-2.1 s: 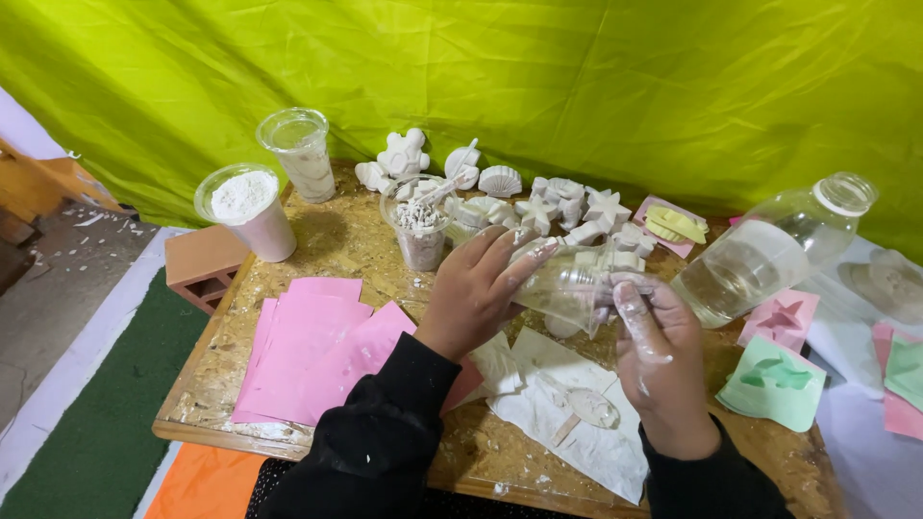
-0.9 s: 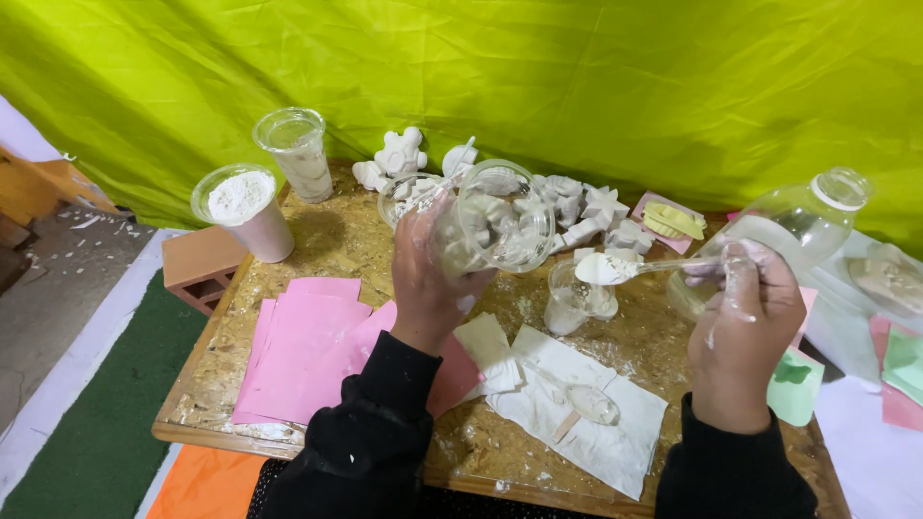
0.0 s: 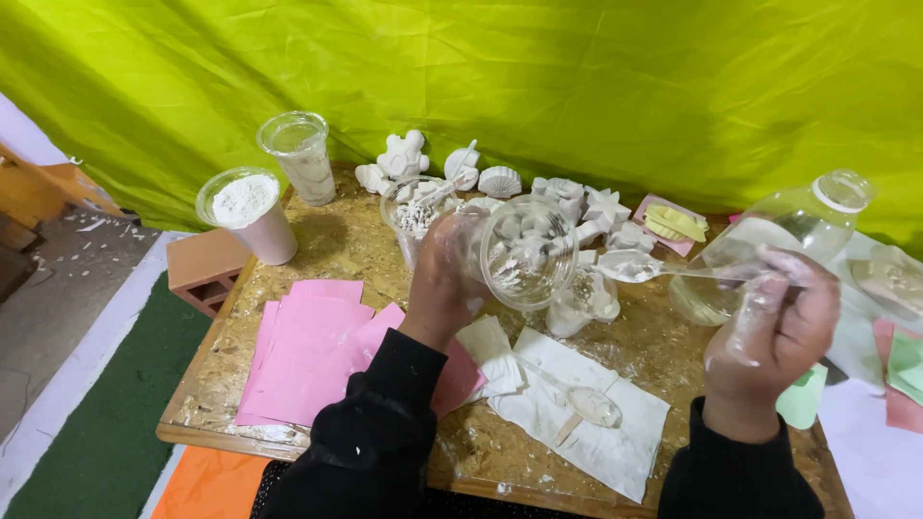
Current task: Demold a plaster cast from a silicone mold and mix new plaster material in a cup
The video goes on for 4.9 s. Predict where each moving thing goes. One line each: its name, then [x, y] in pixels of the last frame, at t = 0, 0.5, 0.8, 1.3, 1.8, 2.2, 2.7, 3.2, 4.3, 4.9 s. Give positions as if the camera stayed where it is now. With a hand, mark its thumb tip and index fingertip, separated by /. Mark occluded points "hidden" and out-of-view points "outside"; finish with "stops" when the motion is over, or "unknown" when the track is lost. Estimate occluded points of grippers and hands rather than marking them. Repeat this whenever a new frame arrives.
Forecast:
large clear plastic cup: [516, 252] [525, 246] [532, 266] [546, 269] [565, 271] [566, 253] [568, 252] [569, 254] [549, 218] [572, 290]
clear plastic spoon: [678, 271] [689, 266] [658, 273] [657, 273] [646, 280] [655, 272] [658, 271] [660, 272] [697, 257] [604, 300]
left hand: [520, 287]/[471, 220] [524, 301]/[507, 213] [512, 307]/[517, 228] [530, 309]/[532, 225] [548, 311]/[522, 234] [539, 286]/[512, 212] [539, 276]/[521, 203] [542, 279]/[529, 212] [516, 280]/[494, 209] [538, 348]/[554, 263]
right hand: [777, 274]/[770, 257] [795, 271]/[790, 259] [722, 269]/[713, 250] [726, 273]/[718, 258] [702, 283]/[699, 266] [721, 262]/[712, 245] [724, 256]/[714, 243] [724, 256]/[712, 242] [803, 269]/[797, 256] [657, 298]/[653, 286]

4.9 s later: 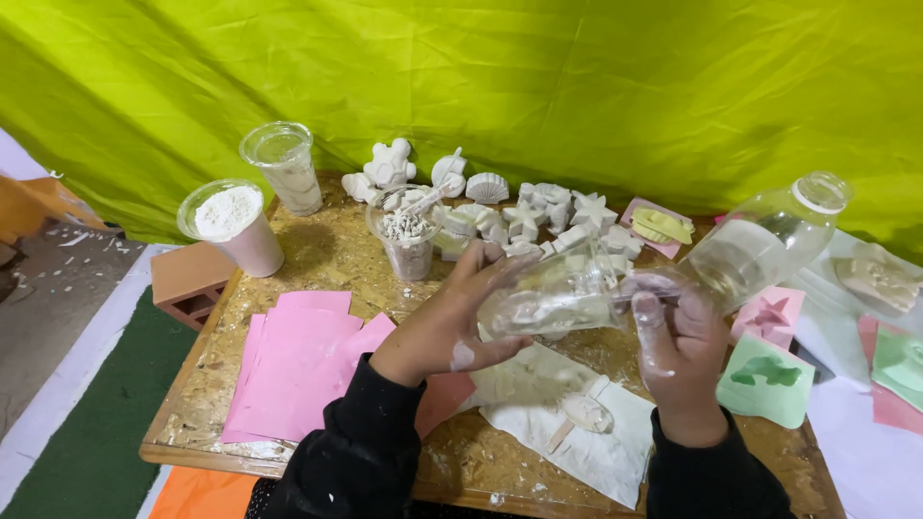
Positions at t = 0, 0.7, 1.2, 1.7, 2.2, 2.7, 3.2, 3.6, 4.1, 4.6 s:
large clear plastic cup: [555, 293] [459, 249] [279, 203] [316, 218] stops
clear plastic spoon: [588, 301] [454, 236] [288, 200] [323, 208] [337, 207] stops
small plastic mixing cup: [567, 304] [567, 304] [567, 304] [567, 304] [567, 304] [567, 304] [567, 304] [572, 299] [543, 282] [543, 284]
clear water bottle: [757, 247] [757, 247] [757, 247] [757, 247] [757, 247] [757, 247] [757, 247] [724, 242] [665, 254] [674, 257]
left hand: [524, 351]/[537, 265] [479, 301]/[466, 215] [336, 217]/[225, 187] [352, 235]/[248, 203] [372, 225]/[243, 196] [350, 245]/[265, 247] [581, 334]/[525, 233] [580, 338]/[555, 284] [565, 319]/[535, 247] [563, 321]/[537, 249]
right hand: [641, 298]/[636, 286] [652, 337]/[680, 290] [673, 279]/[704, 249] [760, 256]/[791, 252] [691, 255]/[710, 236] [684, 255]/[701, 241] [701, 237]/[843, 238] [685, 261]/[796, 222] [624, 272]/[712, 223] [633, 280]/[682, 238]

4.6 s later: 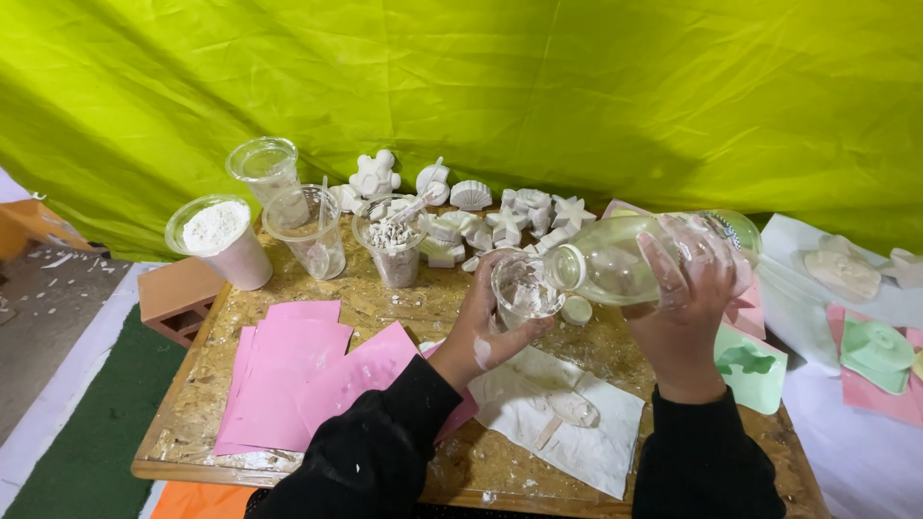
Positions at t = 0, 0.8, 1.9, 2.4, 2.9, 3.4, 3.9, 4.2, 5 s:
small plastic mixing cup: [526, 290] [527, 289] [526, 289] [525, 292] [523, 290] [484, 267] [465, 258] [514, 287] [526, 312]
clear water bottle: [649, 259] [661, 256] [655, 256] [657, 249] [679, 252] [688, 243] stops
plaster-coated plastic spoon: [549, 396] [549, 396] [549, 396] [549, 396] [549, 396] [549, 396] [597, 302] [611, 201] [348, 149]
left hand: [547, 325]/[520, 256] [546, 322]/[523, 256] [544, 323]/[521, 257] [540, 330]/[520, 263] [545, 320]/[531, 262] [514, 291]/[486, 227] [496, 280]/[469, 227] [533, 321]/[521, 262] [545, 345]/[549, 280]
right hand: [613, 283]/[656, 241] [628, 257]/[638, 242] [615, 268]/[640, 237] [628, 269]/[701, 212] [639, 257]/[748, 221] [554, 404]/[574, 380] [614, 313]/[598, 293] [605, 250]/[596, 241] [395, 194]/[388, 163]

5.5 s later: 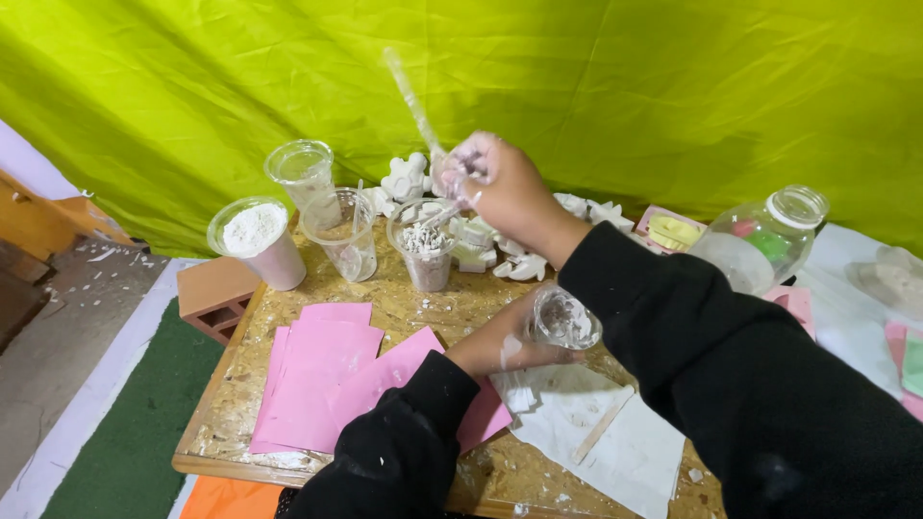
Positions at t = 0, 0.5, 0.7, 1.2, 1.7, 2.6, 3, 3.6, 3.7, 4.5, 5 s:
small plastic mixing cup: [564, 320] [559, 321] [566, 328] [566, 323] [562, 321] [578, 336] [581, 341] [582, 343] [586, 345] [581, 346] [578, 346]
plaster-coated plastic spoon: [425, 130] [606, 227] [636, 302] [646, 344] [614, 328] [602, 334] [600, 339] [601, 347] [596, 351] [617, 350] [602, 359]
left hand: [578, 366]/[580, 299] [583, 367]/[570, 286] [582, 371]/[573, 294] [577, 365]/[567, 286] [581, 362]/[579, 289] [595, 376]/[595, 311] [595, 381]/[597, 308] [597, 388]/[603, 314] [598, 385]/[606, 321] stops
right hand: [454, 176]/[452, 157] [596, 292]/[622, 199] [590, 316]/[596, 269] [613, 348]/[602, 342] [604, 338]/[599, 315] [594, 343]/[578, 338] [593, 344]/[575, 340] [595, 359]/[576, 350] [593, 357]/[570, 353] [603, 354]/[593, 344] [592, 355]/[578, 351]

